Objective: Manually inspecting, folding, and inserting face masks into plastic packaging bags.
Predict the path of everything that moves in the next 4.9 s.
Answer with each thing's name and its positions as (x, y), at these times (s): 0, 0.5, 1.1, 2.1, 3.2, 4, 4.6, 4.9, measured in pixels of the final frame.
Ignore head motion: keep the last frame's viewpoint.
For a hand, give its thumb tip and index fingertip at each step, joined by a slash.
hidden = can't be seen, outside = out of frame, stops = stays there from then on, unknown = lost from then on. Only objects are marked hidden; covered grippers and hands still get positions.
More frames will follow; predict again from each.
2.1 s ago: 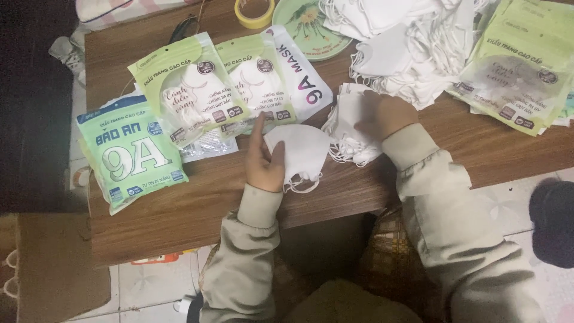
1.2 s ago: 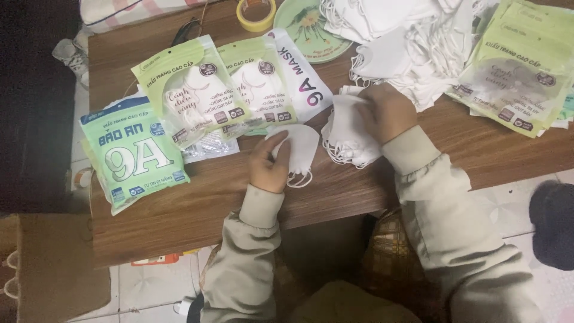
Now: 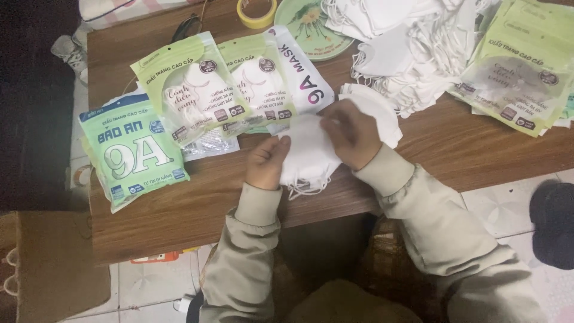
white folded face mask: (377, 109) (377, 109) (360, 121) (337, 144) hidden hidden hidden hidden
white folded face mask: hidden hidden hidden hidden (354, 124) (354, 122) (326, 155) (318, 163)
right hand: (323, 121)/(325, 116) (315, 137)/(314, 130) (357, 129)/(368, 107) (338, 127)/(337, 116) (358, 130)/(363, 104) (363, 128)/(371, 113) (325, 133)/(325, 127) (315, 143)/(315, 138)

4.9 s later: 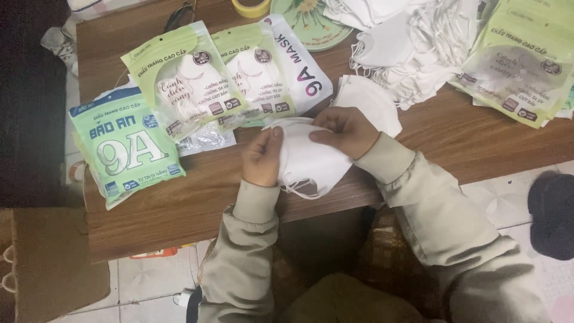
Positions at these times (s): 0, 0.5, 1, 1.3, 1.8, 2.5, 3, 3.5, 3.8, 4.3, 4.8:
stack of white face masks: (294, 153) (304, 159) (294, 146) (296, 146) (293, 152) (283, 162) (285, 159) (279, 166) (286, 178) (330, 222) (300, 155)
white folded face mask: (371, 100) (371, 100) (351, 113) (352, 114) (339, 114) hidden hidden hidden hidden hidden hidden
left hand: (278, 129)/(283, 129) (288, 135)/(288, 132) (269, 130)/(267, 124) (269, 130)/(268, 124) (271, 132)/(267, 128) (263, 138)/(249, 119) (247, 143)/(261, 146) (256, 144)/(266, 152) (235, 153)/(272, 156) (315, 207)/(319, 196) (254, 130)/(270, 116)
right hand: (312, 137)/(313, 132) (308, 138)/(306, 132) (359, 119)/(363, 94) (361, 120)/(365, 93) (349, 91)/(353, 80) (309, 184)/(285, 142) (293, 192)/(285, 154) (280, 180)/(284, 159) (290, 173)/(288, 147) (342, 188)/(325, 174) (308, 150)/(320, 125)

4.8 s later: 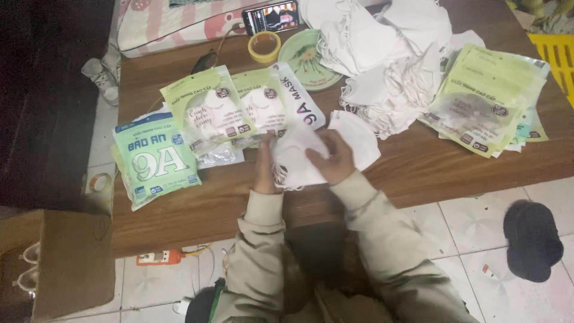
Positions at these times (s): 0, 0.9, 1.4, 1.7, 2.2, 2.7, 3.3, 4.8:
stack of white face masks: (299, 156) (290, 162) stops
left hand: (264, 133)/(277, 125) (272, 135)/(275, 137) (274, 140)/(281, 139) (272, 138)/(277, 139) stops
right hand: (306, 153)/(315, 133) (313, 147)/(302, 144) (302, 156)/(299, 144) (300, 155)/(298, 144) (303, 147)/(302, 129) (302, 156)/(301, 156) (300, 154)/(302, 127) (298, 161)/(298, 147)

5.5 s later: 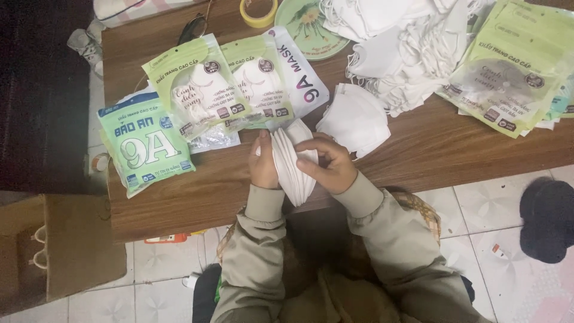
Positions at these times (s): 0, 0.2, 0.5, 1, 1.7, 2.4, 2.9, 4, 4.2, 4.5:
stack of white face masks: (293, 163) (293, 163) (294, 163) (295, 164) (296, 163) (368, 102) (290, 147) (189, 210) (173, 223) (148, 236)
green plastic mask bag: (504, 68) (504, 68) (504, 68) (504, 68) (504, 68) (504, 68) (504, 68) (521, 51) (518, 61) (405, 152)
left hand: (265, 129)/(276, 133) (268, 129)/(277, 134) (266, 129)/(276, 134) (265, 129)/(276, 137) (267, 130)/(277, 141) (296, 144)/(293, 135) (291, 154)/(283, 144) (196, 226)/(182, 207) (178, 239)/(171, 222) (152, 251)/(142, 231)
right hand: (298, 165)/(296, 150) (299, 160)/(297, 132) (299, 161)/(296, 148) (300, 158)/(297, 135) (299, 164)/(300, 143) (378, 115)/(415, 103) (372, 145)/(378, 124) (502, 123)/(497, 112) (512, 114)/(520, 111) (393, 134)/(393, 115)

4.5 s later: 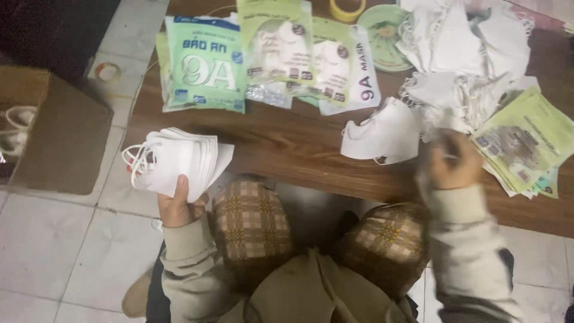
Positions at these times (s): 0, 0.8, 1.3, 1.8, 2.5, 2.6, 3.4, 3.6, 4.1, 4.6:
stack of white face masks: (179, 164) (277, 182) (315, 181) (368, 142) (356, 150) (326, 161) (292, 166) (291, 163) (278, 162) (290, 183)
green plastic mask bag: (441, 166) (267, 143) (267, 143) (274, 146) (268, 149) (266, 151) (262, 158) (263, 160) (296, 164) (305, 180)
left hand: (183, 179)/(172, 158) (274, 184)/(264, 165) (308, 173)/(298, 159) (310, 170)/(300, 150) (296, 161)/(290, 148) (292, 172)/(289, 151) (276, 157)/(270, 146) (283, 166)/(280, 155) (334, 187)/(322, 188) (299, 174)/(283, 153)
right hand: (438, 147)/(443, 131) (323, 152)/(289, 152) (323, 178)/(320, 161) (376, 140)/(385, 133) (361, 143)/(369, 144) (336, 153)/(343, 155) (301, 164)/(298, 152) (299, 164)/(299, 152) (302, 165)/(304, 156) (324, 151)/(325, 141)

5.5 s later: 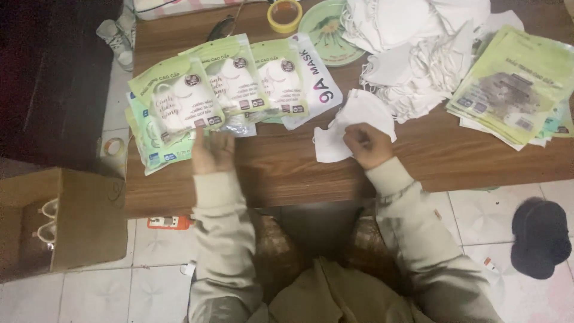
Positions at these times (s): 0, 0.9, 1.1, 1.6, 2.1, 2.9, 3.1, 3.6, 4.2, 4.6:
white folded face mask: (337, 142) (339, 141) (336, 140) (326, 132) (321, 146) (319, 155) (313, 146) (310, 143) (308, 142) (305, 140)
white folded face mask: (370, 112) (370, 112) (370, 112) (370, 112) (370, 112) (370, 112) (358, 117) (352, 125) stops
left hand: (195, 118)/(206, 123) (290, 121)/(290, 117) (290, 123)/(291, 120) (300, 129)/(297, 115) (296, 130)/(299, 129) (311, 144)/(316, 144) (298, 135)/(302, 133) (288, 131)/(295, 131) stops
right hand: (344, 136)/(346, 128) (353, 154)/(339, 145) (350, 157)/(336, 146) (337, 133)/(333, 125) (335, 136)/(327, 126) (325, 155)/(329, 151) (354, 129)/(360, 116) (359, 140)/(360, 107) (356, 136)/(361, 107) (355, 119)/(355, 108)

